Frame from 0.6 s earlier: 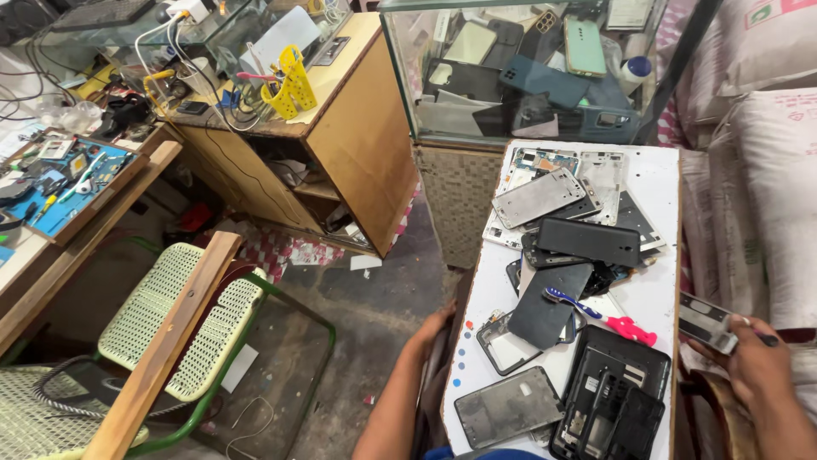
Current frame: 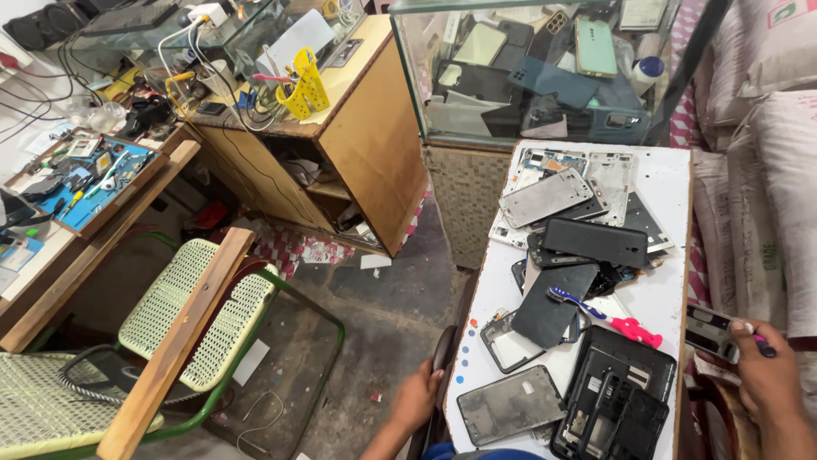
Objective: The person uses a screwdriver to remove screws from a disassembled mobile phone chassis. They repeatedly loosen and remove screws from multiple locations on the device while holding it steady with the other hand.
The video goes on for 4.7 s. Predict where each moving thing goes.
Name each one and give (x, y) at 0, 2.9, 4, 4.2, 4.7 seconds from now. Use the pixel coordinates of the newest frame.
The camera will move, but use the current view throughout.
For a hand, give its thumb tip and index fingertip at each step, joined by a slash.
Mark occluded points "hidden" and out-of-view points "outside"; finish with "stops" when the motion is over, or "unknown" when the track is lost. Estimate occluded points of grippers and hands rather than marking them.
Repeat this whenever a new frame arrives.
silver phone chassis: (712, 333) hidden (631, 314) (616, 305) (599, 306)
pink and black screwdriver: (763, 346) (714, 324) (740, 344) (699, 319) (667, 312)
left hand: (440, 370)/(434, 361) outside (544, 273)/(587, 259) (537, 270)/(591, 261) (547, 272)/(591, 275)
right hand: (737, 323)/(733, 330) (701, 302)/(701, 299) (718, 302)/(710, 292) (670, 287)/(668, 275) (629, 292)/(664, 270)

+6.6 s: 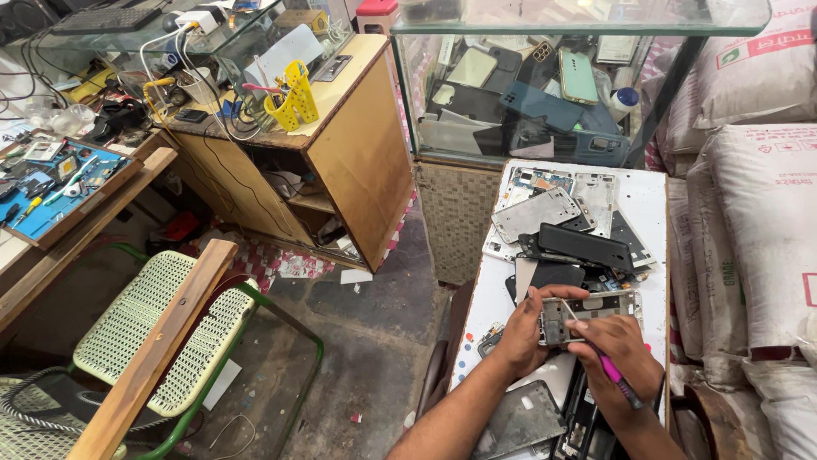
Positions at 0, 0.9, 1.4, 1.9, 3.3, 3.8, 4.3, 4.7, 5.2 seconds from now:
pink and black screwdriver: (610, 368) (632, 380) (649, 389) (611, 374) (598, 367) (595, 368) (590, 367) stops
right hand: (567, 342)/(577, 325) outside (676, 444)/(612, 364) (584, 347)/(586, 328) (567, 346)/(567, 327) (565, 347)/(568, 325) (564, 349)/(564, 327) stops

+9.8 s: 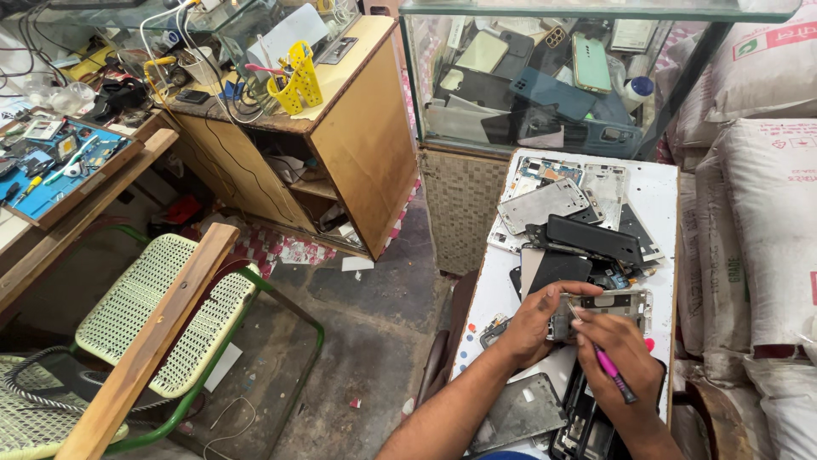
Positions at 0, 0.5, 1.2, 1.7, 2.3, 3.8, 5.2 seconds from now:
left hand: (550, 285)/(590, 293) (550, 285)/(591, 291) (553, 285)/(593, 290) (556, 286)/(593, 291) (554, 295)/(597, 295) (565, 294)/(597, 302) (560, 290)/(596, 296)
right hand: (578, 336)/(576, 321) (579, 334)/(578, 318) (580, 334)/(578, 317) (577, 342)/(571, 320) (585, 348)/(590, 332) (591, 334)/(594, 325) (591, 337)/(596, 321)

